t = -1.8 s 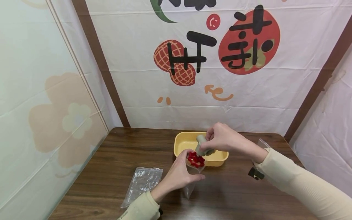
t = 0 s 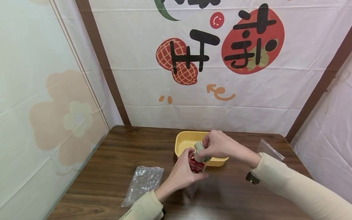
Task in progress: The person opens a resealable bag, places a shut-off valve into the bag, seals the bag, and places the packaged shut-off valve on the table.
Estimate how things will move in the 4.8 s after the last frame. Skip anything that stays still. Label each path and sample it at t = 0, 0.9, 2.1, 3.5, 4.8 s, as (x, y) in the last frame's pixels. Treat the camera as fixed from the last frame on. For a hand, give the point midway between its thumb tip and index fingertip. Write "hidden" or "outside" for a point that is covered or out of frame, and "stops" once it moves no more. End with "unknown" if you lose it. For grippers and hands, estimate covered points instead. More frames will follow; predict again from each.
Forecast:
grey shut-off valve with red handwheel: (199, 158) (200, 161) (198, 163) (196, 167) hidden
clear resealable plastic bag: (194, 180) (195, 181) (194, 182) (191, 186) (187, 190)
right hand: (197, 155) (197, 158) (195, 160) (193, 164) (192, 167)

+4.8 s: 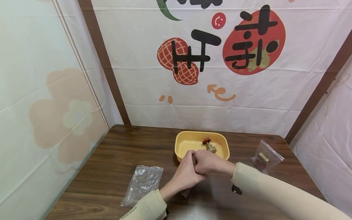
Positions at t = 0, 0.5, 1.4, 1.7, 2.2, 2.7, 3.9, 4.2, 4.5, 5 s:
grey shut-off valve with red handwheel: hidden hidden (185, 181) (185, 180) (186, 180) (189, 181) (201, 181) stops
clear resealable plastic bag: (187, 189) (186, 191) (187, 178) (186, 177) (186, 177) (190, 177) (200, 177) stops
left hand: (195, 164) (193, 165) (184, 167) (181, 169) (177, 173) (179, 174) (186, 170) (185, 164) (186, 165) (190, 174)
right hand: (192, 167) (190, 168) (184, 169) (184, 181) (189, 177) (194, 172) (203, 169) (205, 169) (204, 167) (207, 184)

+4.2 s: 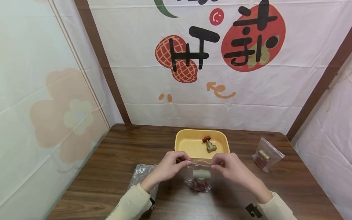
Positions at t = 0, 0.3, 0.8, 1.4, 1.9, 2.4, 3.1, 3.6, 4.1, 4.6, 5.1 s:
left hand: (184, 163) (185, 163) (189, 172) (192, 175) (191, 174) (190, 175) (189, 173) (182, 165) stops
right hand: (204, 167) (204, 165) (206, 182) (202, 185) (202, 186) (202, 186) (207, 170) (205, 167) (189, 162) (181, 163) (182, 164)

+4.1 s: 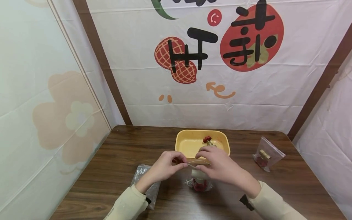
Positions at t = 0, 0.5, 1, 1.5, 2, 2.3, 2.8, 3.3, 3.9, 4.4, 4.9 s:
right hand: (188, 162) (181, 163) (182, 164) (182, 164) (184, 164) (187, 165) (187, 164) (187, 166) (190, 167) (191, 167) (194, 167)

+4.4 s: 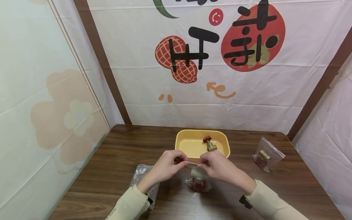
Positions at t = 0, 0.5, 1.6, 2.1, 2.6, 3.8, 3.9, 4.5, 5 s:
right hand: (191, 167) (194, 167) (200, 169) (201, 169) (204, 168) (196, 168) (198, 169) (198, 168) (192, 167)

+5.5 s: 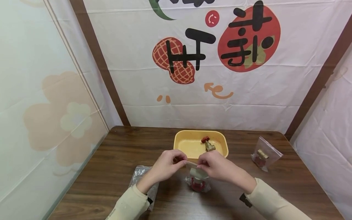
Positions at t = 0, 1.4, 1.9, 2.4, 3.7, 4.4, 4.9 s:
grey shut-off valve with red handwheel: (198, 180) (219, 174) (229, 170) (239, 167) (248, 162) stops
clear resealable plastic bag: (197, 177) (219, 171) (229, 167) (239, 164) (249, 158) stops
right hand: (190, 168) (212, 161) (222, 157) (232, 154) (245, 150) (245, 147) (244, 142)

